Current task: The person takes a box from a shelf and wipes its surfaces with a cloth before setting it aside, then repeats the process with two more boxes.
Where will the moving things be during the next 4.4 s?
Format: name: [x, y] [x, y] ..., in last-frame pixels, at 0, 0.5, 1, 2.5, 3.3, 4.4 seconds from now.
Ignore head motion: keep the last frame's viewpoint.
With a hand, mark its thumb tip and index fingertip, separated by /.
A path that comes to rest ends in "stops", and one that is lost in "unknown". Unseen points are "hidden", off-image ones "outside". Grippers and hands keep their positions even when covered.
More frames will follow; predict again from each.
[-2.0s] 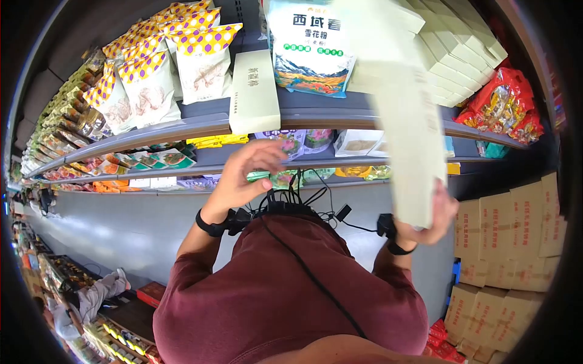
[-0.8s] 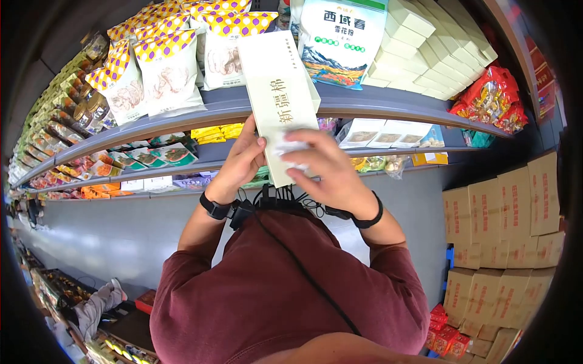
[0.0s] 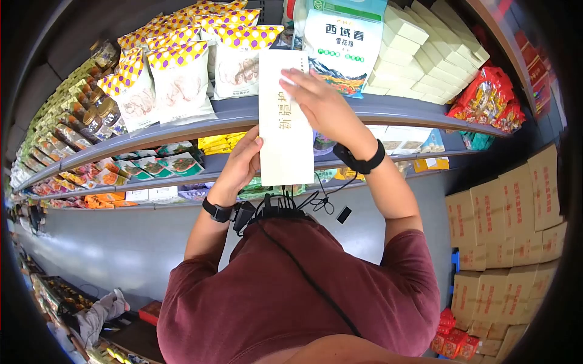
long cream box with gold lettering: [285, 116] [283, 116] [286, 121] [285, 129] stops
left hand: [261, 136]/[273, 122] [258, 137]/[267, 123] [263, 149]/[266, 127] [264, 156]/[267, 133] stops
right hand: [302, 101]/[283, 84] [296, 108]/[277, 93] [289, 147]/[266, 140] [297, 92]/[272, 77] [308, 75]/[284, 59] [306, 112]/[285, 97]

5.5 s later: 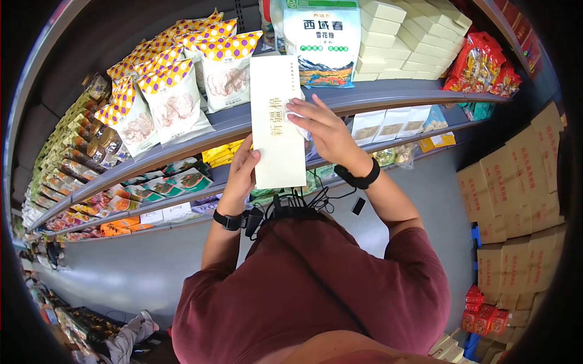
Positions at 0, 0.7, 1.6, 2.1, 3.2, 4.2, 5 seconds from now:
long cream box with gold lettering: [278, 120] [266, 118] [237, 143] [228, 155] hidden [242, 150] [267, 187]
small white cloth: [303, 127] [308, 146] [306, 174] [324, 144] [291, 158] [326, 138] [282, 178]
left hand: [260, 149]/[265, 130] [259, 146]/[256, 132] [240, 175]/[240, 137] [234, 190]/[227, 147] unknown
right hand: [311, 129]/[291, 117] [292, 171]/[297, 147] [305, 213]/[300, 178] [333, 136]/[316, 132] [310, 170]/[292, 168] [315, 154]/[313, 127] [303, 194]/[284, 181]

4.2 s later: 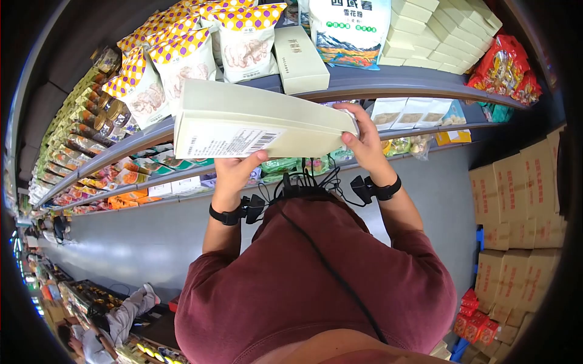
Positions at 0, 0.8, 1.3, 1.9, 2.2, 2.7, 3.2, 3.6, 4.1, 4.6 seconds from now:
long cream box with gold lettering: [260, 126] [284, 167] [299, 158] [354, 160] [365, 171] [376, 167] [353, 160] [344, 164] [366, 168] [353, 162]
small white cloth: [351, 120] [305, 160] [328, 124] [394, 147] [391, 123] [396, 124] [383, 117] [395, 137] [402, 143] [398, 146]
left hand: [265, 153]/[253, 128] [297, 167]/[275, 144] [297, 157]/[282, 141] [355, 164]/[343, 145] [364, 170]/[355, 152] [378, 166]/[373, 150] [358, 162]/[350, 145] [348, 175]/[338, 159] [384, 174]/[372, 155] [372, 183]/[367, 166]
right hand: [338, 136]/[337, 107] [326, 180]/[309, 164] [349, 149]/[335, 130] [408, 163]/[401, 145] [398, 135]/[393, 120] [403, 144]/[400, 126] [388, 123]/[381, 108] [397, 118]/[388, 105] [402, 126]/[391, 117] [403, 134]/[396, 121]

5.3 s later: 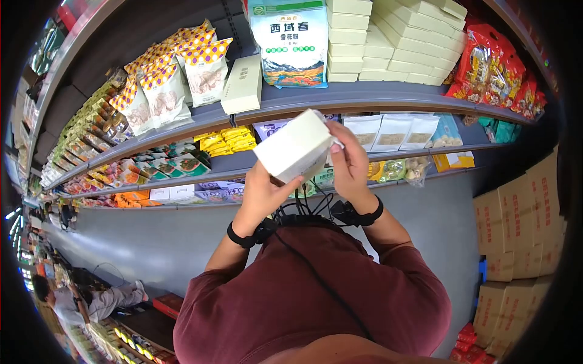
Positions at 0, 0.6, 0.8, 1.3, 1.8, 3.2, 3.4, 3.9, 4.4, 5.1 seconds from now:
long cream box with gold lettering: [295, 150] [301, 156] [303, 151] [300, 155] [308, 158] [298, 159] [289, 157] [275, 142] [266, 137] [262, 138]
small white cloth: [335, 146] [307, 138] [290, 150] [315, 116] [340, 101] [355, 92] [320, 90] [263, 184] hidden hidden
left hand: [300, 178]/[285, 149] [294, 177]/[280, 155] [293, 178]/[280, 158] [294, 180]/[278, 161] [278, 199]/[280, 160] [263, 175]/[284, 175] [258, 173]/[280, 173] [243, 162]/[267, 158] [236, 163]/[262, 159] [236, 168]/[257, 162]
right hand: [329, 148]/[324, 127] [315, 163]/[305, 146] [301, 172]/[286, 162] [298, 161]/[312, 119] [329, 131]/[339, 100] [348, 104]/[350, 86] [324, 116]/[317, 96] [284, 202]/[267, 205] [282, 168]/[266, 163] [280, 202]/[264, 206]

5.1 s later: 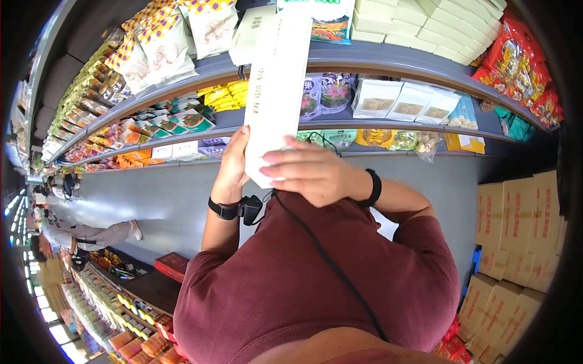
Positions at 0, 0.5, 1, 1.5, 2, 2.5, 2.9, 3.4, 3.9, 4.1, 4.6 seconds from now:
long cream box with gold lettering: [276, 93] [240, 74] [227, 51] [264, 99] [272, 27] [255, 12] [245, 9] [236, 14] [239, 17] [244, 18] [248, 12]
small white cloth: hidden [307, 126] [293, 111] [347, 92] [344, 86] [280, 85] [261, 87] [263, 78] [265, 71] [266, 68] [333, 56]
left hand: [244, 127]/[269, 120] [220, 119]/[230, 102] [215, 86]/[204, 66] [225, 128]/[232, 96] [168, 66]/[168, 49] [249, 73]/[226, 22] [245, 75]/[223, 17] [235, 69]/[218, 21] [239, 56]/[223, 22] [245, 56]/[227, 26] [249, 46]/[229, 23]
right hand: [296, 170]/[277, 174] [312, 128]/[304, 117] [269, 128]/[280, 63] [352, 57]/[318, 45] [339, 43]/[334, 34] [279, 47]/[287, 41] [250, 57]/[256, 45] [238, 63]/[268, 20] [245, 44]/[267, 19] [250, 43]/[269, 25] [326, 33]/[335, 25]

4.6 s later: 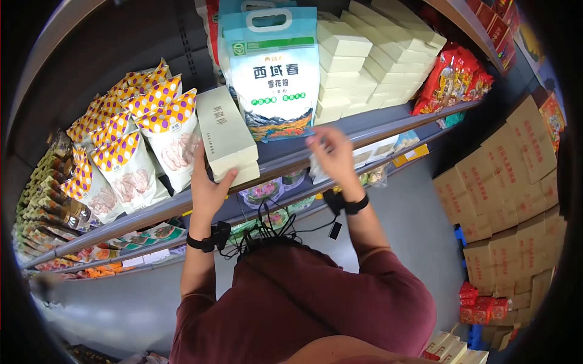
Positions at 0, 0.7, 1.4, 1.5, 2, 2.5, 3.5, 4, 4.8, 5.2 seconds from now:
long cream box with gold lettering: [224, 129] [243, 133] stops
small white cloth: [318, 164] [360, 101] [388, 125] [386, 125] [398, 150] [418, 191] [400, 161] [360, 159] [349, 207] [346, 167]
long cream box with gold lettering: [364, 82] [366, 79] [377, 92] [376, 91] [387, 109] [414, 136] [316, 187] [345, 214] [340, 205] [333, 210]
left hand: [233, 168]/[202, 141] [234, 172]/[212, 149] [237, 191]/[201, 176] [237, 197]/[202, 182] [243, 218]/[218, 205] [284, 209]/[280, 198] [343, 214]/[326, 182] [370, 223]/[342, 174] [331, 200]/[327, 167] [345, 196]/[339, 173]
right hand: [308, 141]/[312, 129] [352, 104]/[360, 82] [372, 124]/[394, 102] [370, 122]/[394, 101] [384, 143]/[408, 123] [421, 184]/[439, 161] [404, 165]/[409, 141] [365, 176]/[362, 156] [359, 214]/[359, 203] [358, 191]/[355, 172]

